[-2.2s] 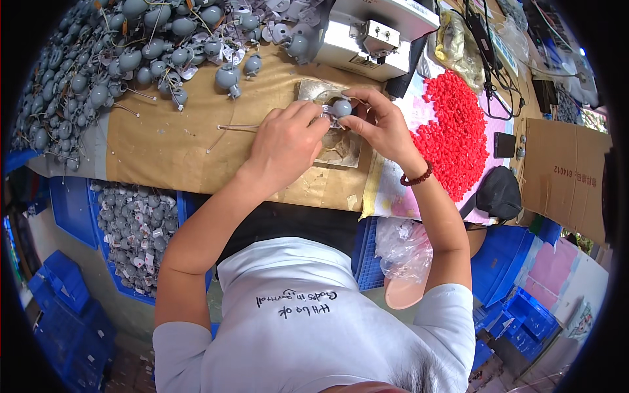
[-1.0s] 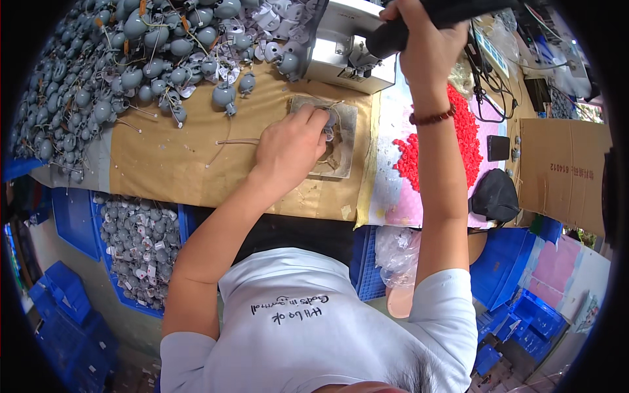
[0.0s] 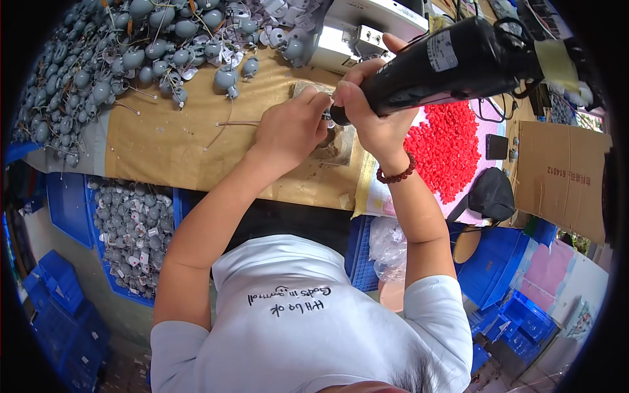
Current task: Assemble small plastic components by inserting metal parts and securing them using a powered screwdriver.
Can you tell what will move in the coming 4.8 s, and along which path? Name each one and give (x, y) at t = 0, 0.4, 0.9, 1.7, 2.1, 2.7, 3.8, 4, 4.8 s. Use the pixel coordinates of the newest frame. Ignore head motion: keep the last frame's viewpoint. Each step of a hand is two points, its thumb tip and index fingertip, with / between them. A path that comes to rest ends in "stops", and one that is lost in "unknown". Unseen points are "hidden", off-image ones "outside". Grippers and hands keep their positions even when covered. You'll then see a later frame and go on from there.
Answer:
black electric screwdriver: (432, 69) (430, 67) (415, 63) (401, 74) (394, 79) stops
grey wired plastic toy assembly: (326, 118) (328, 118) (327, 114) (114, 192) hidden hidden hidden hidden hidden
grey plastic balls on wire: (227, 79) (227, 79) (227, 79) (227, 79) (227, 79) (227, 79) (227, 79) (227, 79) (222, 95)
grey plastic balls on wire: (293, 49) (293, 49) (293, 49) hidden hidden (298, 28) (262, 78) stops
small white plastic housing: hidden hidden hidden hidden hidden hidden (251, 26) (318, 107) (322, 116)
tiny red plastic insert: hidden hidden hidden hidden hidden hidden (404, 111) (391, 112) hidden
left hand: (322, 125)/(324, 106) (322, 124)/(325, 105) (323, 128)/(324, 109) (120, 208)/(111, 201) (90, 246)/(83, 244) (280, 50)/(287, 36) (261, 54)/(267, 45) (316, 111)/(323, 90) (240, 107)/(231, 78)
right hand: (337, 88)/(356, 57) (334, 92)/(363, 45) (414, 77)/(420, 66) (387, 97)/(375, 81) (430, 94)/(429, 86) (422, 111)/(422, 106) (405, 117)/(406, 110) (391, 119)/(391, 111) (329, 127)/(326, 116)

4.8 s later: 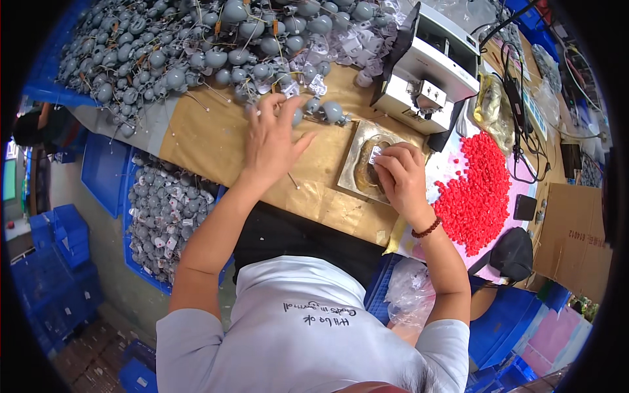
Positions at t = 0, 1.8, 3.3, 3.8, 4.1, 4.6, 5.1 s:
black electric screwdriver: (443, 133) (443, 133) (443, 133) (443, 133) (443, 133) (443, 133) (529, 119)
grey plastic balls on wire: (295, 116) (357, 181) (421, 152) (387, 149) (386, 146) (389, 149) (390, 150)
left hand: (307, 131)/(304, 103) (360, 190)/(367, 174) (360, 174)/(376, 157) (359, 175)/(373, 161) (366, 170)/(372, 159) (374, 164)/(385, 147) (374, 163)/(385, 147)
right hand: (381, 166)/(380, 156) (386, 174)/(381, 160) (426, 150)/(419, 143) (383, 157)/(391, 155) (377, 157)/(395, 147) (453, 112)/(466, 105) (494, 93)/(525, 81)

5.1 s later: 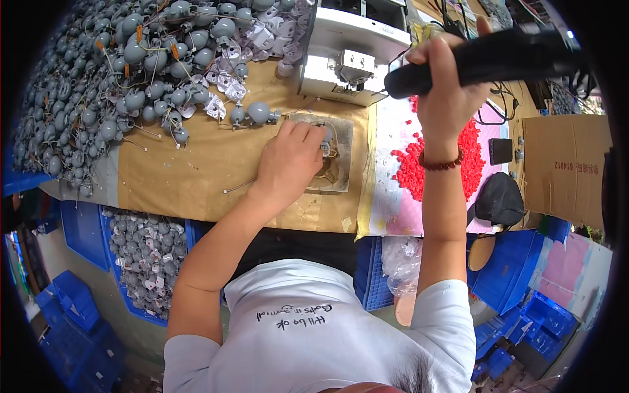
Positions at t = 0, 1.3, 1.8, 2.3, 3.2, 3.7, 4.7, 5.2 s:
black electric screwdriver: (477, 61) (407, 84) (405, 95) (388, 96) stops
grey plastic balls on wire: (325, 138) (321, 148) (321, 149) (326, 144) hidden hidden hidden hidden
small white plastic housing: hidden hidden hidden hidden hidden (215, 104) (315, 159) (318, 147)
tiny red plastic insert: hidden hidden hidden hidden hidden hidden (396, 138) (339, 131)
left hand: (317, 153)/(323, 133) (316, 152)/(320, 136) (315, 152)/(318, 137) (317, 156)/(320, 139) (116, 264)/(108, 253) (209, 116)/(219, 97) (313, 171)/(313, 145) (302, 143)/(299, 105)
right hand: (425, 42)/(463, 19) (318, 121)/(335, 102) (322, 127)/(353, 66) (390, 100)/(400, 85) (414, 114)/(408, 109) (423, 127)/(420, 120) (402, 144)/(398, 138) (348, 142)/(345, 137)

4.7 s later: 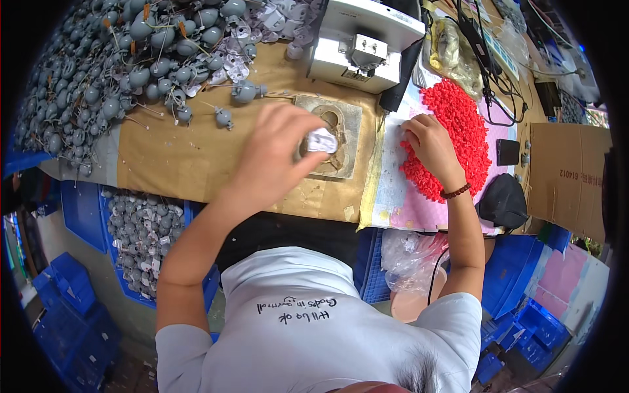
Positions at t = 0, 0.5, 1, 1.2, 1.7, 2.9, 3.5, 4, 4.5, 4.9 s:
grey plastic balls on wire: (244, 92) (244, 92) (230, 99) (222, 99) (240, 184) (263, 136) (270, 138) (329, 122) stops
small white plastic housing: (320, 141) (324, 130) (321, 129) (325, 130) (320, 131) (323, 127) (325, 130) (327, 130) (328, 132) (333, 133)
tiny red plastic insert: (404, 129) (347, 116) (329, 126) (323, 130) (319, 132) hidden hidden hidden hidden hidden
left hand: (318, 154)/(319, 127) (307, 126)/(307, 86) (240, 105)/(245, 84) (242, 105)/(243, 77) (223, 199)/(240, 151) (312, 154)/(321, 129) (312, 153)/(325, 132) (311, 153)/(323, 135) (314, 145)/(322, 125) (322, 137)/(329, 116)
right hand: (410, 135)/(406, 129) (355, 128)/(353, 122) (326, 144)/(326, 134) (328, 144)/(329, 126) (327, 175)/(311, 152) (348, 156)/(329, 137) (373, 135)/(380, 122) (353, 126)/(351, 103) (335, 128)/(334, 102) (407, 57)/(427, 49)

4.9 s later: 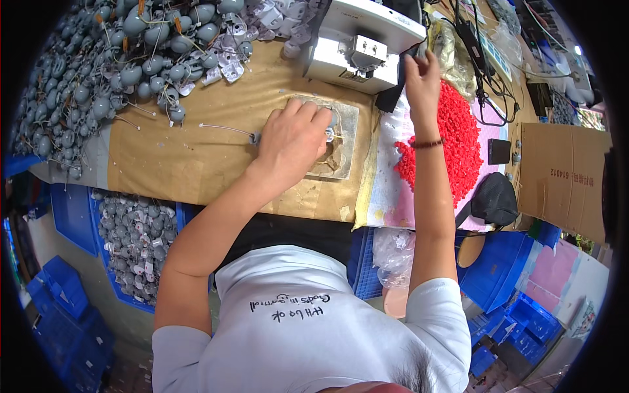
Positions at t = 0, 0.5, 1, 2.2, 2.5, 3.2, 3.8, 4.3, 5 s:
black electric screwdriver: (392, 90) (484, 55) (414, 40) (431, 92) (437, 76) (396, 81) stops
grey plastic balls on wire: (327, 122) (328, 121) (327, 123) (326, 126) (328, 121) (325, 123) (114, 278) hidden hidden
left hand: (319, 138)/(327, 117) (320, 140)/(325, 118) (320, 140)/(324, 116) (317, 136)/(323, 119) (318, 137)/(320, 116) (321, 138)/(319, 120) (115, 281)/(105, 275) (174, 147)/(173, 133) (249, 158)/(250, 146)
right hand: (404, 58)/(423, 50) (454, 30)/(477, 12) (361, 40)/(379, 12) (339, 115)/(357, 78) (366, 90)/(385, 54) (348, 85)/(344, 86) (421, 100)/(416, 95) (437, 127)/(435, 120) (434, 130)/(434, 127)

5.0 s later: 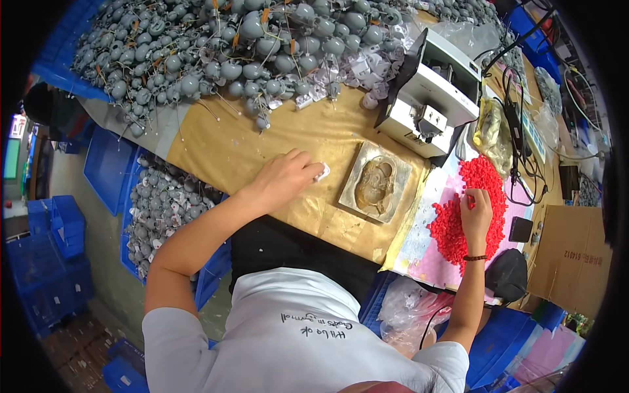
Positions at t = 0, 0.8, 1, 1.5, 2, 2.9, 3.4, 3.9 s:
grey plastic balls on wire: hidden (255, 26) (244, 23) (341, 90) (377, 193) (351, 178) (348, 167) (346, 166)
small white plastic housing: (321, 171) (379, 177) (377, 176) (386, 181) (386, 181) (378, 176) stops
tiny red plastic insert: (468, 194) (381, 179) (382, 179) (385, 182) (385, 182) hidden hidden hidden
left hand: (312, 183)/(316, 172) (321, 77)/(318, 57) (272, 20)/(260, 10) (376, 32)/(383, 30) (391, 210)/(400, 150) (355, 199)/(369, 178) (362, 189)/(380, 179) (361, 189)/(380, 179)
right hand: (468, 199)/(468, 196) (387, 190)/(385, 183) (383, 192)/(380, 180) (397, 179)/(412, 154) (421, 180)/(409, 158) (383, 203)/(378, 185) (415, 203)/(418, 181) (417, 186)/(418, 176)

